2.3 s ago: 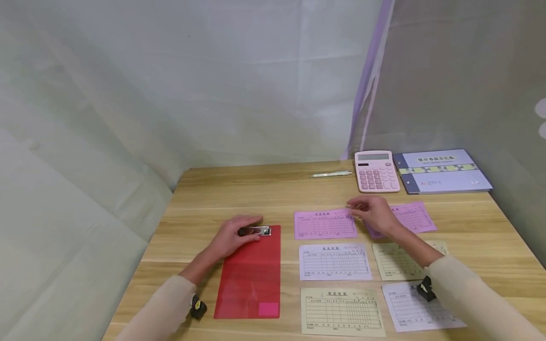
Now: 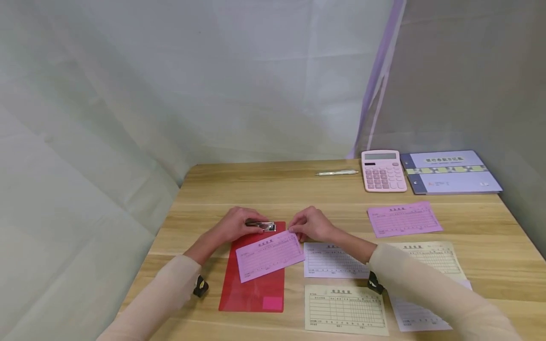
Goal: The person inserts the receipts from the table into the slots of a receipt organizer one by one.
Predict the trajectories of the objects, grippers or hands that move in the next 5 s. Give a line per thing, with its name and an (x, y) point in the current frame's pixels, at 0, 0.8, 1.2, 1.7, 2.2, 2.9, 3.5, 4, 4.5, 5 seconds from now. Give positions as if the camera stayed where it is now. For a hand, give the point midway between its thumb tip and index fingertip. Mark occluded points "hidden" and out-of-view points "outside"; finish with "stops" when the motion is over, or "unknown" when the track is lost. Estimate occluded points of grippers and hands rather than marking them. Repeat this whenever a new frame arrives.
pink receipt: (270, 256) (261, 253) (259, 252) (258, 249) (257, 242) stops
right hand: (280, 231) (273, 234) (271, 232) (271, 231) (272, 229) (270, 229) (270, 227) (270, 227) (271, 228) (295, 210)

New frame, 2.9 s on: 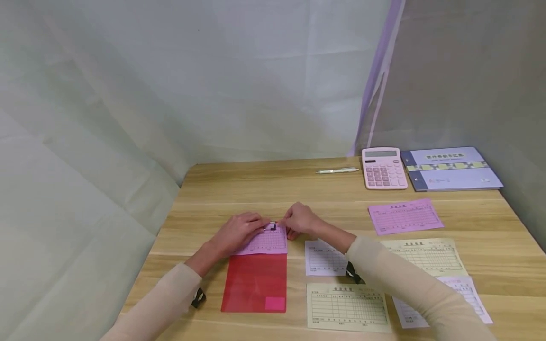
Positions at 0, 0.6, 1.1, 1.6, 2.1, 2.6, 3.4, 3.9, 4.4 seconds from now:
right hand: (271, 227) (271, 226) (272, 226) (272, 226) (296, 209) (338, 223) (352, 244) stops

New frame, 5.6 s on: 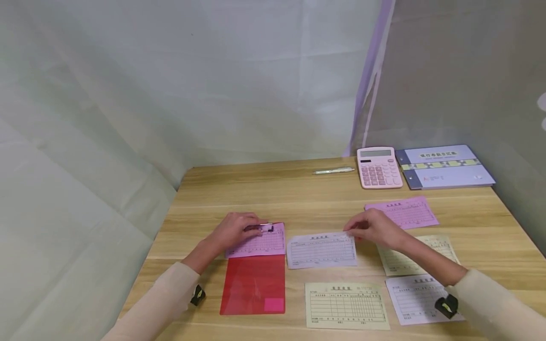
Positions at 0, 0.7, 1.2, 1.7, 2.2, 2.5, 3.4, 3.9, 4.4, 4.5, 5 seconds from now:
white receipt: (321, 250) (285, 254) (266, 254) (259, 251) (257, 251) (257, 251) (256, 242) stops
right hand: (337, 234) (299, 237) (278, 236) (269, 232) (267, 231) (267, 231) (269, 228) stops

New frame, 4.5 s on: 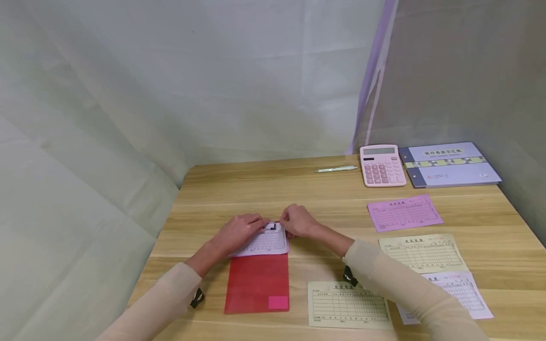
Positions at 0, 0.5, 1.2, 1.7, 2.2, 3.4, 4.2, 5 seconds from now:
right hand: (272, 224) (273, 224) (272, 231) (272, 231) (273, 231) (310, 215) (353, 273) (356, 292)

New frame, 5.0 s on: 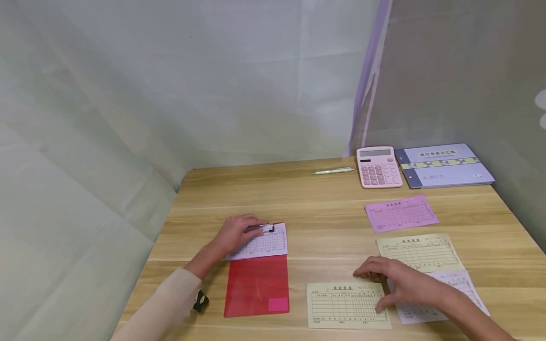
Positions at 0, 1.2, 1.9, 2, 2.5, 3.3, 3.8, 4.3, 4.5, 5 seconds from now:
yellow receipt: (348, 305) (349, 305) (326, 279) (321, 275) (303, 269) (281, 253) (267, 251) (263, 252) (262, 251) (259, 247)
right hand: (355, 293) (353, 277) (340, 257) (336, 254) (309, 238) (284, 223) (277, 229) (273, 231) stops

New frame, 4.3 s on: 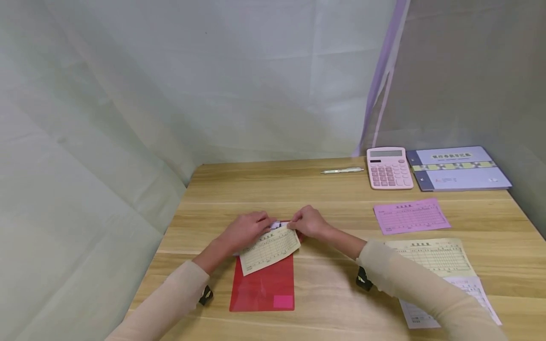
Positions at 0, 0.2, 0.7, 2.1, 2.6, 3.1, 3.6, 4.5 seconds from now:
yellow receipt: (270, 249) (269, 248) (266, 244) (264, 239) stops
right hand: (279, 229) (280, 229) (279, 228) (278, 228) (281, 233) (281, 233) (282, 233) (324, 195)

